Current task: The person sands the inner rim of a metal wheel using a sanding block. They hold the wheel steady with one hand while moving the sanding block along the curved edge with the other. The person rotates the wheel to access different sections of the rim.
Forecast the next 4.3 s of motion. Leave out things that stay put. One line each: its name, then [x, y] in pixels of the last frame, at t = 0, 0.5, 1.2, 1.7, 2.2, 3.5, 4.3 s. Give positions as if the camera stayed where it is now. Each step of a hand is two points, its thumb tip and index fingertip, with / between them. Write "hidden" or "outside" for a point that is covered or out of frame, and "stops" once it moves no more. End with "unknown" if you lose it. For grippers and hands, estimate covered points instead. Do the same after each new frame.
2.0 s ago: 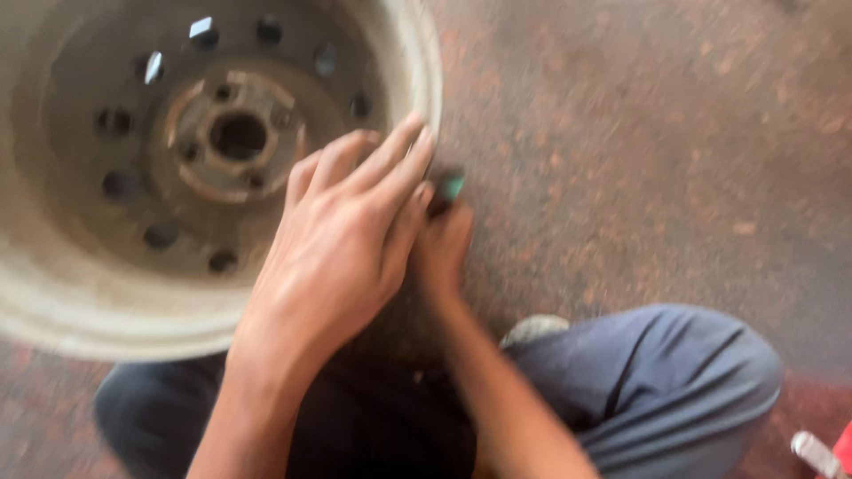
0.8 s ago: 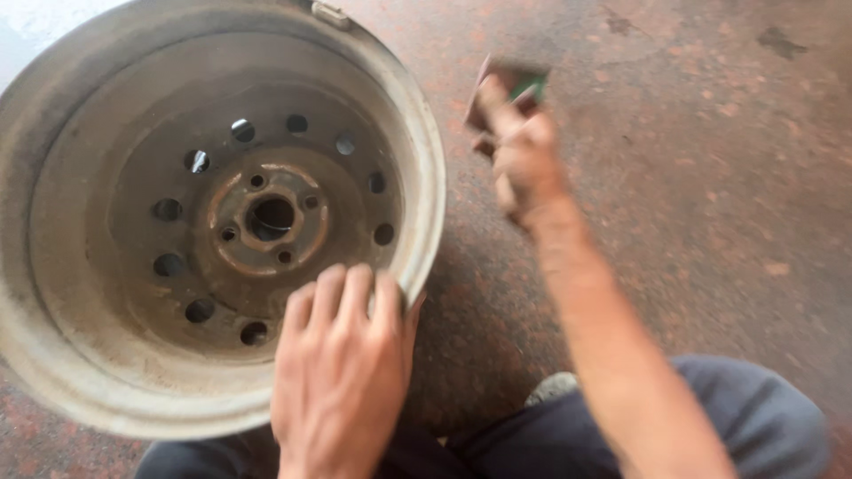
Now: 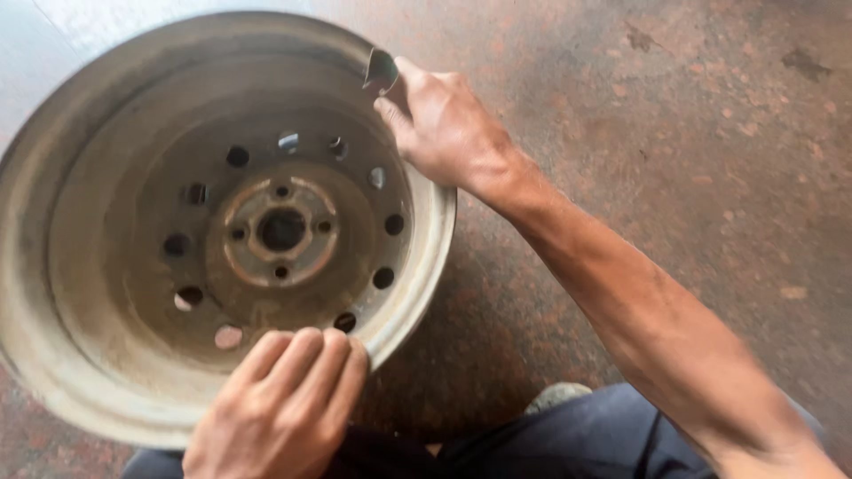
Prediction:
gray steel wheel rim: [277, 229] [323, 243] [227, 272] [242, 257] [231, 244] [230, 246] [225, 239]
green and brown sanding pad: [382, 72] [505, 130] [482, 297] [463, 240] [446, 276] [459, 259] [446, 290]
left hand: [336, 378]/[340, 346] [299, 363]/[295, 368] [340, 347]/[307, 329] [365, 324]/[334, 329] [370, 323]/[336, 325] [372, 324]/[339, 327] [378, 316]/[342, 321]
right hand: [375, 97]/[382, 74] [477, 157]/[494, 150] [457, 301]/[467, 293] [427, 243]/[433, 256] [411, 274]/[429, 292] [416, 259]/[422, 273] [407, 284]/[418, 286]

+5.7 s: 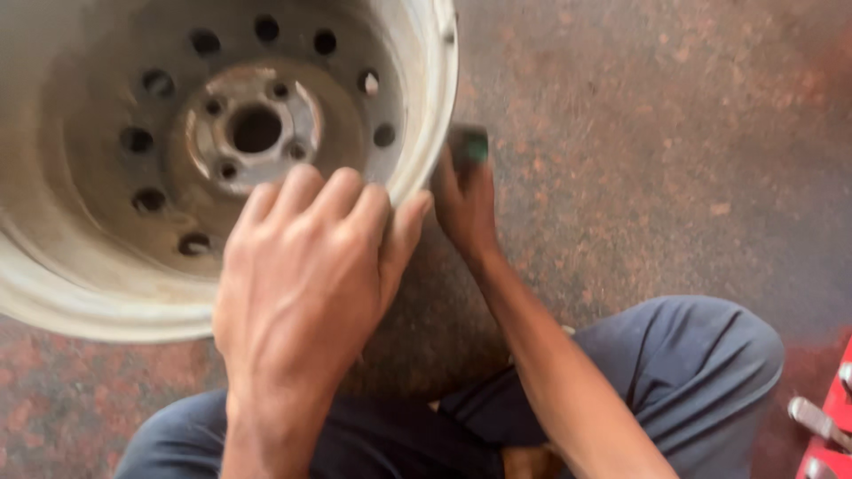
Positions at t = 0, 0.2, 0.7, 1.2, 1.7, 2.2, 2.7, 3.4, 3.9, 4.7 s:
gray steel wheel rim: [254, 130] [262, 136] [261, 127] [265, 112] [254, 120] [241, 111] [257, 91] [252, 102] [261, 89] [263, 93]
green and brown sanding pad: [467, 145] [466, 151] [460, 169] [467, 103] [462, 147] [467, 152] [465, 89] [453, 150] [453, 110] [445, 158]
left hand: [422, 208]/[366, 245] [422, 209]/[364, 245] [428, 202]/[364, 236] [427, 206]/[369, 237] [425, 204]/[369, 236] [437, 164]/[400, 159] [443, 165]/[409, 159] [437, 160]/[403, 150] [438, 171]/[406, 160] [434, 170]/[404, 146]
right hand: [434, 171]/[430, 177] [435, 158]/[442, 165] [430, 180]/[424, 191] [433, 118]/[424, 122] [430, 160]/[423, 170] [437, 159]/[435, 165] [427, 119]/[426, 111] [422, 162]/[423, 175] [423, 131]/[415, 141] [416, 166]/[412, 190]

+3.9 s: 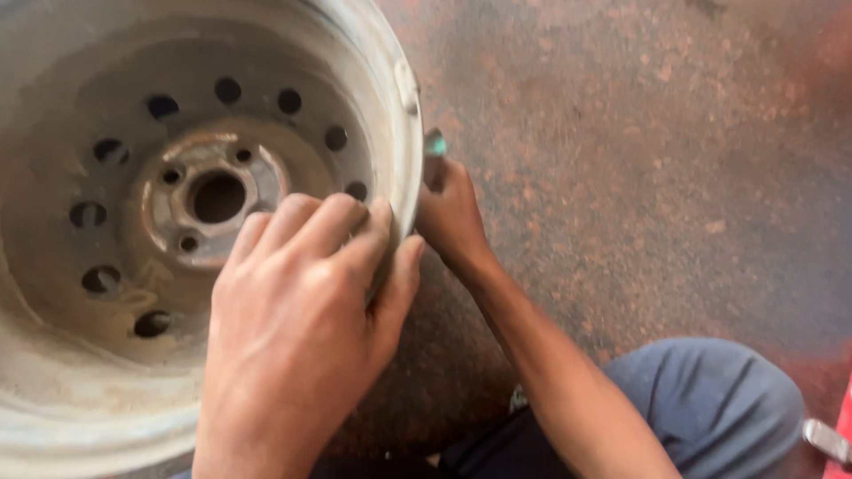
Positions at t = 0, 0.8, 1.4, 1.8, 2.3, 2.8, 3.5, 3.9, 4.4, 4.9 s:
gray steel wheel rim: [217, 198] [219, 201] [208, 197] [209, 197] [202, 211] [207, 202] [197, 215] [186, 219] [193, 245] [133, 283]
green and brown sanding pad: [434, 152] [431, 201] [434, 190] [441, 179] [434, 258] [441, 154] [442, 220] [435, 190] [421, 298] [490, 322]
left hand: [416, 254]/[381, 241] [411, 253]/[379, 226] [407, 252]/[375, 227] [410, 251]/[375, 231] [411, 241]/[376, 225] [410, 255]/[378, 236] [411, 256]/[379, 249] [403, 256]/[372, 249] [398, 258]/[383, 266] [399, 232]/[370, 262]
right hand: [406, 177]/[399, 185] [402, 213]/[401, 235] [407, 205]/[405, 215] [411, 207]/[412, 205] [405, 242]/[409, 225] [403, 177]/[416, 156] [417, 238]/[421, 228] [411, 246]/[419, 224] [388, 293]/[393, 284] [467, 321]/[468, 343]

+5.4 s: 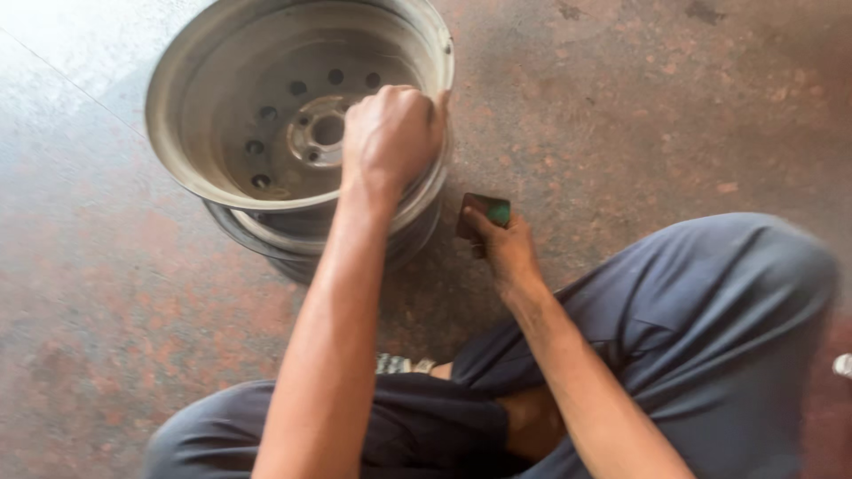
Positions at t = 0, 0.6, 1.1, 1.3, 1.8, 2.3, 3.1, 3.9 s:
gray steel wheel rim: [317, 130] [315, 130] [294, 113] [292, 110] [294, 108] stops
green and brown sanding pad: [485, 216] [457, 160] hidden hidden hidden hidden hidden hidden
left hand: [447, 93]/[421, 128] [420, 83]/[395, 120] [415, 88]/[395, 125] [407, 83]/[395, 124] stops
right hand: [469, 213]/[471, 212] [454, 172]/[444, 161] [431, 175]/[417, 170] [419, 193]/[412, 179] [428, 178]/[417, 168] [445, 167]/[434, 162] [434, 170]/[426, 158] [409, 210]/[399, 187]

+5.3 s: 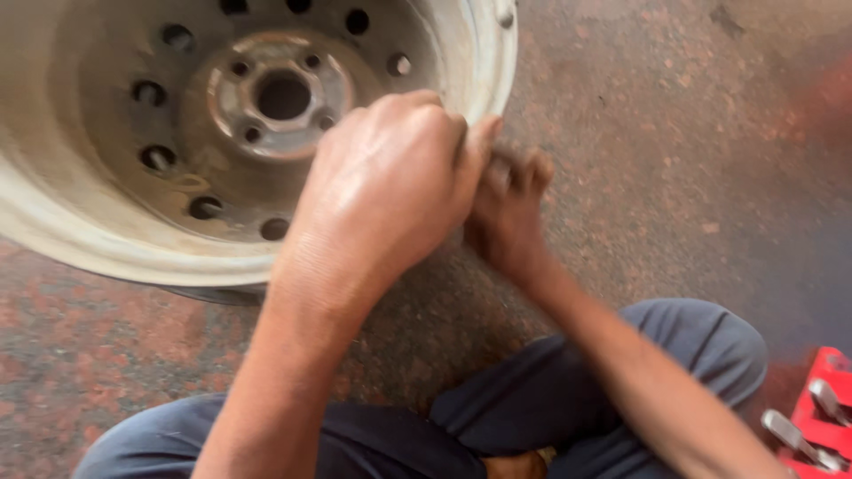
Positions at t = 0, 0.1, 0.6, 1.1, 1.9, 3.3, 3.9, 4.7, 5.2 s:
gray steel wheel rim: [281, 96] [274, 99] [267, 105] [273, 103] [271, 102] [263, 105] [269, 113] [256, 120] [261, 114]
left hand: [486, 125]/[442, 172] [486, 120]/[437, 164] [486, 121]/[440, 162] [490, 121]/[443, 161] [488, 130]/[439, 173] [492, 124]/[450, 156] [493, 129]/[446, 162] [495, 134]/[452, 155] [492, 133]/[451, 157]
right hand: [460, 195]/[447, 170] [414, 255]/[410, 236] [408, 250]/[405, 232] [424, 242]/[418, 225] [430, 241]/[416, 229] [419, 243]/[417, 224] [451, 228]/[447, 214] [430, 220]/[417, 197] [434, 219]/[422, 199]

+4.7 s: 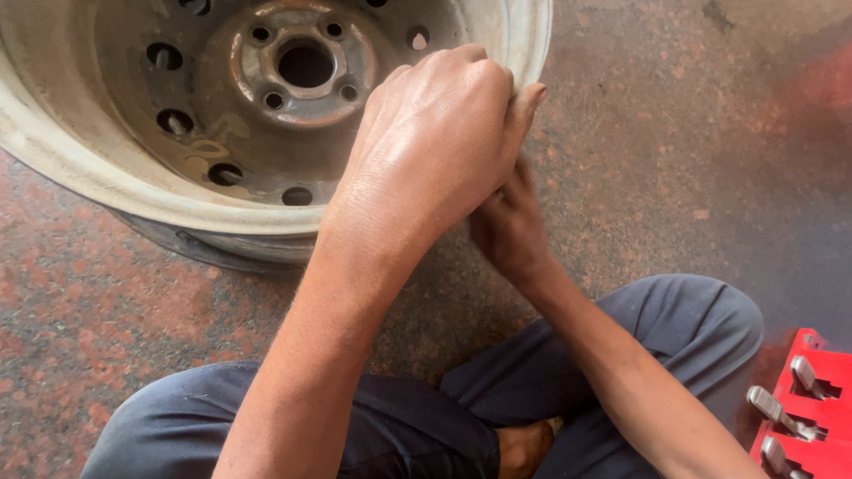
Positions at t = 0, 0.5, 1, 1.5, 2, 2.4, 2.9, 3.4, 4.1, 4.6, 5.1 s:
gray steel wheel rim: [304, 65] [311, 58] [312, 58] [319, 52] [320, 53] [324, 51] [312, 56] [306, 57] [315, 41] [312, 31] [320, 26]
green and brown sanding pad: hidden hidden hidden hidden hidden [549, 184] [502, 182] hidden hidden hidden [520, 129]
left hand: [541, 91]/[491, 115] [538, 90]/[491, 116] [530, 95]/[488, 126] [523, 94]/[485, 125] [524, 95]/[484, 124] [522, 86]/[480, 122] [528, 84]/[471, 127] [525, 89]/[473, 120] [527, 81]/[478, 113] [523, 84]/[475, 119] [523, 92]/[480, 121]
right hand: [452, 188]/[443, 162] [457, 186]/[450, 163] [469, 166]/[462, 137] [466, 176]/[458, 153] [466, 170]/[461, 143] [529, 171]/[526, 160] [477, 183]/[466, 171] [466, 160]/[452, 176] [475, 139]/[465, 152] [471, 128]/[462, 150] [482, 116]/[472, 144]

